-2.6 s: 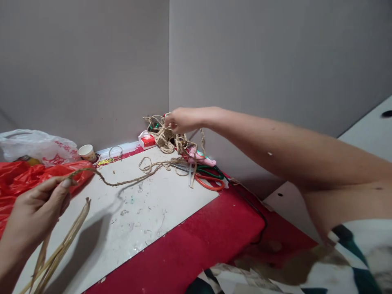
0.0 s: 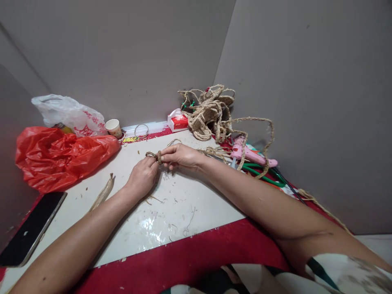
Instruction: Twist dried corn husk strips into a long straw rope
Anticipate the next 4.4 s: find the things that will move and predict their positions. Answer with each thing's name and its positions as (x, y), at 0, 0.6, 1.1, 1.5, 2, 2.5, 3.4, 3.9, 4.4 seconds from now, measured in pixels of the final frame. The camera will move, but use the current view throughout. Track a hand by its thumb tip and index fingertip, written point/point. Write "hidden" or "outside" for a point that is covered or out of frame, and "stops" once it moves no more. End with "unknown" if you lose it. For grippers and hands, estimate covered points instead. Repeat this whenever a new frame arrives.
twisted corn husk rope: (158, 158) (164, 159) (164, 158) (164, 156) (149, 146) (148, 149) (148, 148) (150, 150) (151, 151)
left hand: (157, 168)/(159, 169) (158, 170)/(162, 169) (161, 166)/(165, 169) (162, 163)/(164, 170) (151, 151)/(153, 150) (149, 154)/(151, 152) (149, 150)/(151, 151) (152, 150)/(150, 152) (152, 154)/(152, 157)
right hand: (160, 160)/(157, 159) (165, 159)/(167, 161) (167, 151)/(169, 152) (164, 141)/(166, 142) (147, 135)/(147, 136) unknown

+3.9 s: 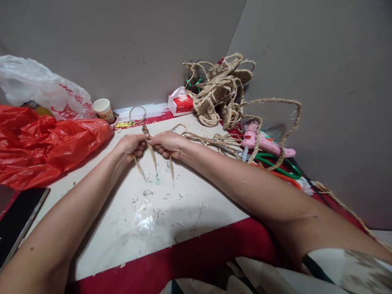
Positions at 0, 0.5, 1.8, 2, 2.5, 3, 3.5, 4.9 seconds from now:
twisted corn husk rope: (148, 137) (149, 139) (151, 141) (149, 140) (149, 139) (149, 139) (148, 138) (149, 147)
left hand: (150, 138)/(147, 140) (150, 142)/(150, 145) (152, 142)/(151, 144) (151, 141)/(150, 145) (152, 142)/(150, 144) (151, 145)/(153, 148) (151, 146)/(151, 149) (74, 223)/(62, 229)
right hand: (149, 143)/(156, 143) (153, 142)/(159, 147) (145, 166)/(150, 169) (152, 128)/(156, 138) (149, 138)/(153, 144) (150, 142)/(157, 145) unknown

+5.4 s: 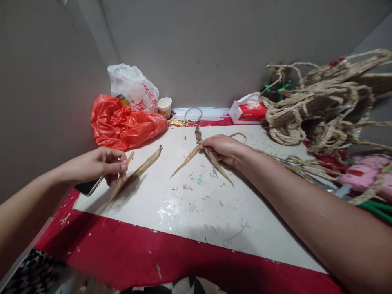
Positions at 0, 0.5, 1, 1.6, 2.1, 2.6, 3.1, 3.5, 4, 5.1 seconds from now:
twisted corn husk rope: (200, 142) (202, 136) (202, 135) (202, 137) (201, 140) (199, 139) (197, 134) (199, 133) stops
thin corn husk strip: (119, 181) (203, 205) (203, 205) (203, 205) (205, 213) (207, 210) (227, 152) (222, 151) (217, 149) (216, 152)
left hand: (129, 172)/(125, 175) (201, 140)/(199, 144) (206, 135)/(203, 140) (201, 138)/(199, 137) (199, 138)/(193, 138) (200, 138)/(193, 137) (200, 137)/(195, 137) (199, 137)/(195, 137) (201, 137)/(196, 137) (206, 138)/(202, 140)
right hand: (199, 143)/(202, 147) (201, 139)/(204, 142) (202, 139)/(204, 141) (216, 132)/(213, 133) (197, 174)/(197, 175) (204, 174)/(204, 171) (212, 144)/(213, 143) (205, 137)/(210, 141) (205, 140)/(206, 137) (207, 138)/(208, 143)

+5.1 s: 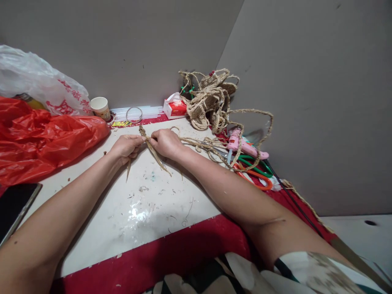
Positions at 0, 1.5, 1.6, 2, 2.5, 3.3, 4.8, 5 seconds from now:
left hand: (149, 140)/(146, 142) (142, 142)/(141, 143) (141, 143)/(140, 143) (140, 141)/(139, 141) (142, 139)/(143, 140) (142, 147)/(142, 149) (146, 141)/(145, 146) (149, 143)/(143, 146)

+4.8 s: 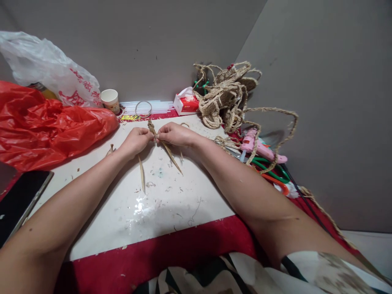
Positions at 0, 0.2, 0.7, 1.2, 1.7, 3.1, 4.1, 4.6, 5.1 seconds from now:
wide dried corn husk: (111, 150) (111, 150) (111, 150) hidden hidden hidden (89, 183) (114, 180) (144, 178)
left hand: (155, 136)/(154, 141) (158, 138)/(151, 141) (156, 139)/(151, 140) (157, 139)/(149, 141) (157, 137)/(152, 141) (155, 137)/(154, 141) (103, 165)/(96, 167) (134, 143)/(129, 138) (151, 141)/(145, 141)
right hand: (157, 138)/(159, 142) (159, 139)/(160, 144) (158, 137)/(160, 145) (151, 152)/(154, 156) (150, 133)/(156, 143) (154, 139)/(156, 140) (154, 142)/(156, 144) (151, 140)/(153, 143) (147, 141)/(159, 143)

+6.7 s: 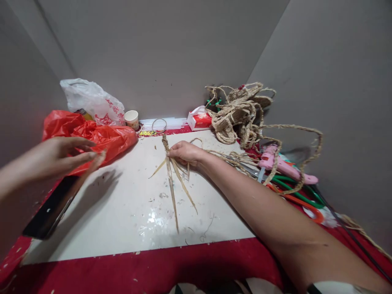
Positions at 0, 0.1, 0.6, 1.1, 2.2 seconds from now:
wide dried corn husk: (75, 192) (118, 166) stops
thin corn husk strip: (173, 194) (172, 193) (167, 189) (166, 195) (154, 192)
left hand: (96, 161)/(92, 152) (127, 153)/(124, 155) (169, 149)/(164, 149) (167, 153)/(162, 152) (168, 154)/(162, 154)

